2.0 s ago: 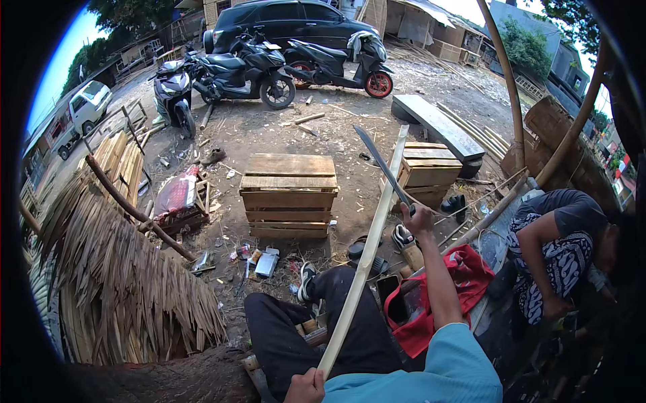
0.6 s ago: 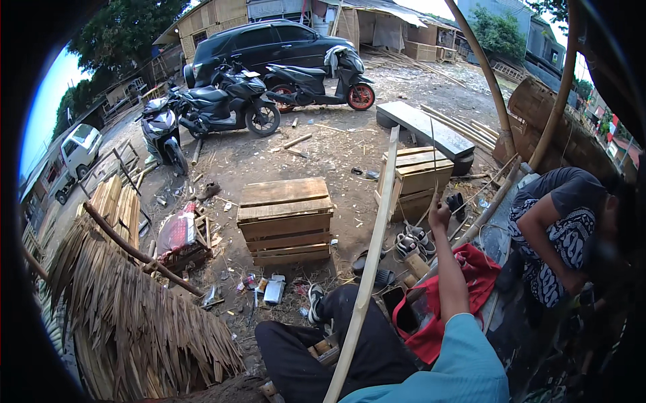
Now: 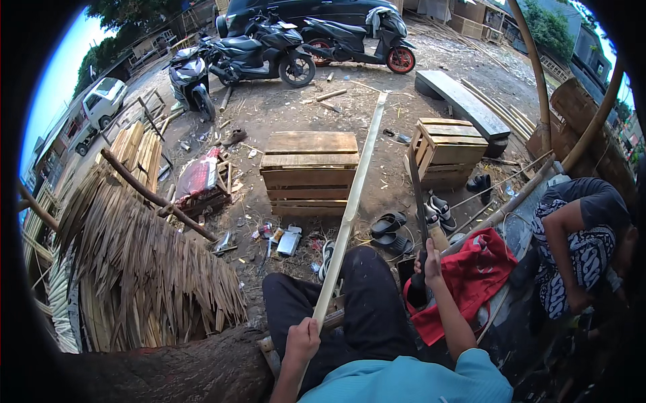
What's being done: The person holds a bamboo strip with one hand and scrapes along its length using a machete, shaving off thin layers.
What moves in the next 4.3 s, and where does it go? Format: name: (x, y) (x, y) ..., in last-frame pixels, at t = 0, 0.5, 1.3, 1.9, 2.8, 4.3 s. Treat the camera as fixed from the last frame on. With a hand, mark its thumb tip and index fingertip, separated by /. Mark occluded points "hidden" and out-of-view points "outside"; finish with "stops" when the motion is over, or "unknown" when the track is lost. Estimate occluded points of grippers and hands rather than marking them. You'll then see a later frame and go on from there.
long pale bamboo strip: (346, 227) (342, 220) (374, 247) (364, 238) (374, 260) (395, 235)
machete with dark handle: (420, 212) (373, 215) (425, 129) (414, 180) (409, 192) (354, 291)
left hand: (314, 316)/(315, 324) (314, 325)/(312, 333) (313, 378)/(320, 391) (320, 365)/(319, 369) (308, 355)/(305, 353) (376, 303)/(372, 313)
right hand: (431, 236)/(419, 255) (396, 258)/(393, 279) (433, 160)/(443, 173) (425, 214)/(414, 235) (383, 240)/(386, 246) (406, 302)/(426, 285)

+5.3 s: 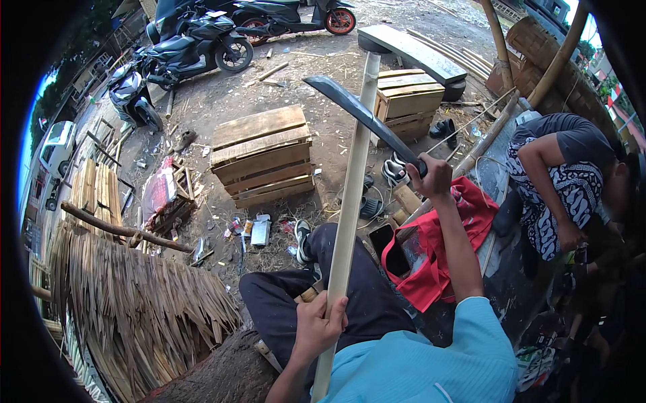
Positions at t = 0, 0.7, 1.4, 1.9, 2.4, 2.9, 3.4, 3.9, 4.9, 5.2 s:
long pale bamboo strip: (349, 217) (330, 217) (350, 219) (327, 219) (324, 224) (327, 225) (329, 216) (332, 224) (339, 215) (339, 214)
machete with dark handle: (370, 121) (307, 273) (359, 92) (313, 246) (308, 262) (332, 130) (331, 145) (342, 113) (362, 72) (357, 78)
left hand: (345, 295)/(342, 306) (328, 286)/(329, 297) (348, 294)/(346, 303) (327, 286)/(329, 297) (326, 286)/(327, 295) (331, 287)/(330, 297) (331, 289)/(332, 298) (335, 294)/(334, 304) (339, 291)/(336, 305) (340, 305)/(337, 316)
right hand: (400, 167)/(418, 168) (361, 266)/(380, 241) (391, 129)/(406, 132) (367, 247)/(384, 225) (360, 263)/(379, 241) (373, 166)/(388, 159) (380, 174)/(395, 165) (382, 148)/(398, 146) (388, 104)/(401, 111) (384, 118)/(395, 123)

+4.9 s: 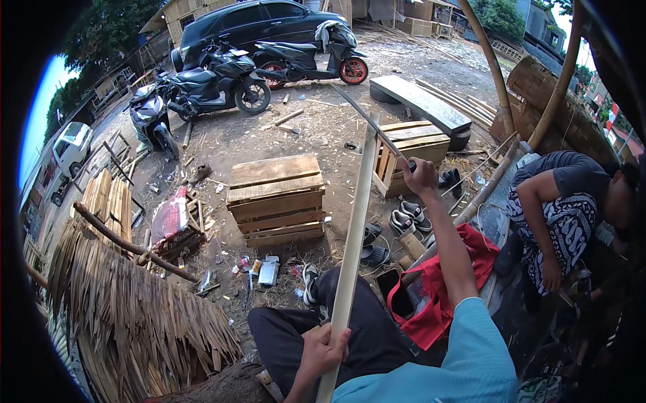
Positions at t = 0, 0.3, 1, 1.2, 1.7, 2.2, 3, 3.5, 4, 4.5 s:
long pale bamboo strip: (351, 257) (352, 256) (340, 252) (342, 245) (335, 246) (314, 269) (329, 260) (319, 263) (246, 250) (291, 284)
machete with dark handle: (376, 128) (371, 133) (338, 203) (342, 265) (425, 155) (375, 231) (330, 281) (330, 282) (324, 287) (335, 289)
left hand: (348, 325)/(344, 338) (348, 338)/(344, 349) (340, 336)/(338, 345) (340, 335)/(336, 346) (336, 328)/(334, 337) (316, 313)/(313, 313) (320, 325)/(312, 314) (327, 361)/(320, 368) (278, 315)/(274, 317) (310, 353)/(293, 346)
right hand: (397, 158)/(409, 164) (394, 171)/(403, 175) (384, 223)/(399, 211) (387, 243)/(398, 219) (431, 170)/(425, 189) (389, 251)/(381, 272) (327, 316)/(333, 321) (330, 295)/(328, 308) (329, 307)/(325, 323) (346, 310)/(340, 328)

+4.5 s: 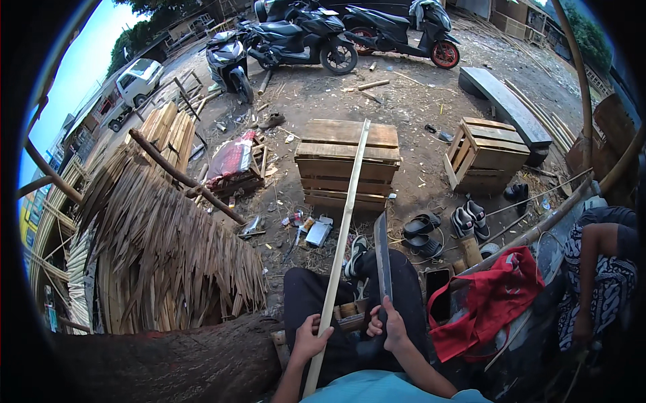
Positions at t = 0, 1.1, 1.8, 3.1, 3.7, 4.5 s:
long pale bamboo strip: (340, 252) (328, 222) (351, 251) (349, 258) (303, 196) (339, 182)
machete with dark handle: (384, 270) (403, 281) (403, 280) (401, 283) (409, 282) (424, 280)
left hand: (333, 326)/(319, 314) (332, 295)/(329, 300) (349, 297)/(344, 300) (328, 359)/(321, 365) (325, 257)/(320, 257) (349, 226)/(337, 229)
right hand: (387, 295)/(374, 312) (406, 303)/(394, 320) (404, 305)/(395, 321) (399, 310)/(395, 325) (408, 307)/(402, 323) (421, 307)/(413, 322)

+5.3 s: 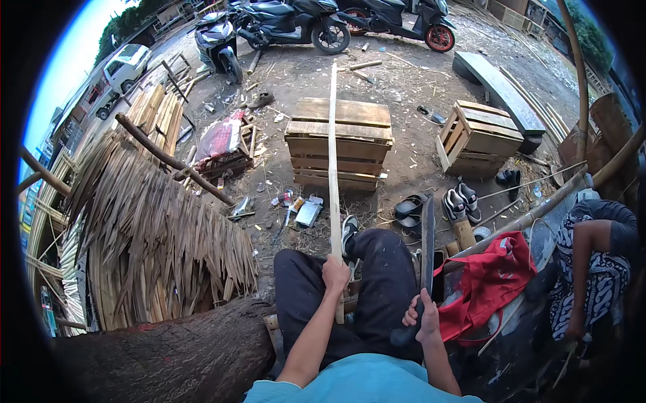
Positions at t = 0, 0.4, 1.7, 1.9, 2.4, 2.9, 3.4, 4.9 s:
long pale bamboo strip: (334, 193) (333, 177) (329, 195) (322, 177) (336, 208) (333, 205) (327, 162) (354, 196)
machete with dark handle: (427, 262) (421, 261) (411, 262) (402, 263) (400, 262) (401, 268) (293, 272) (320, 236)
left hand: (342, 257)/(334, 257) (344, 233)/(334, 235) (328, 242)/(334, 259) (315, 240)/(327, 257) (317, 261)/(322, 279) (313, 269)/(317, 286) (296, 289)/(302, 304) (317, 286)/(324, 298)
right hand: (426, 286)/(415, 303) (418, 286)/(411, 302) (412, 279)/(407, 296) (403, 277)/(399, 294) (409, 271)/(393, 291) (410, 273)/(390, 293) (337, 297)/(353, 288) (359, 279)/(372, 266)

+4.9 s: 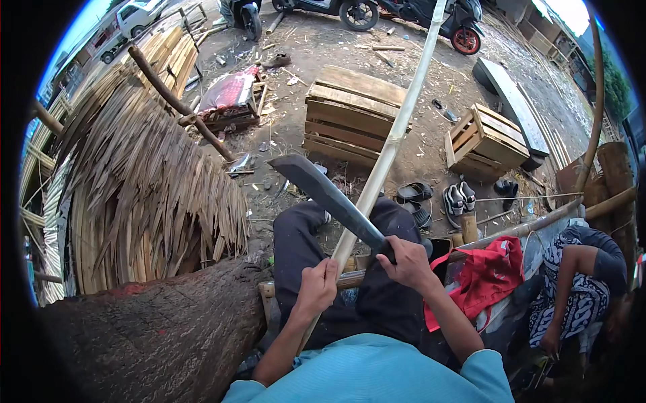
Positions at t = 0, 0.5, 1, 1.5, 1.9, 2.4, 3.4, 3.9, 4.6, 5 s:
long pale bamboo strip: (382, 169) (353, 172) (369, 162) (375, 162) (359, 199) (352, 205) (375, 201) (385, 209) (384, 190) (396, 190)
machete with dark handle: (338, 205) (319, 236) (341, 212) (340, 281) (333, 272) (332, 280) (370, 175) (379, 185) (346, 272) (407, 171)
left hand: (331, 257)/(334, 270) (325, 255)/(331, 266) (334, 279)/(340, 299) (334, 271)/(344, 290) (334, 257)/(350, 275) (338, 269)/(345, 288) (342, 289)/(347, 307) (340, 303)/(340, 322) stops
right hand: (374, 254)/(386, 243) (362, 261)/(380, 250) (384, 246)/(400, 235) (383, 285)/(399, 263) (378, 281)/(398, 261) (377, 282)/(396, 266) (399, 231)/(420, 227) (403, 240)/(422, 235) (395, 273)/(410, 257) (421, 222)/(430, 225)

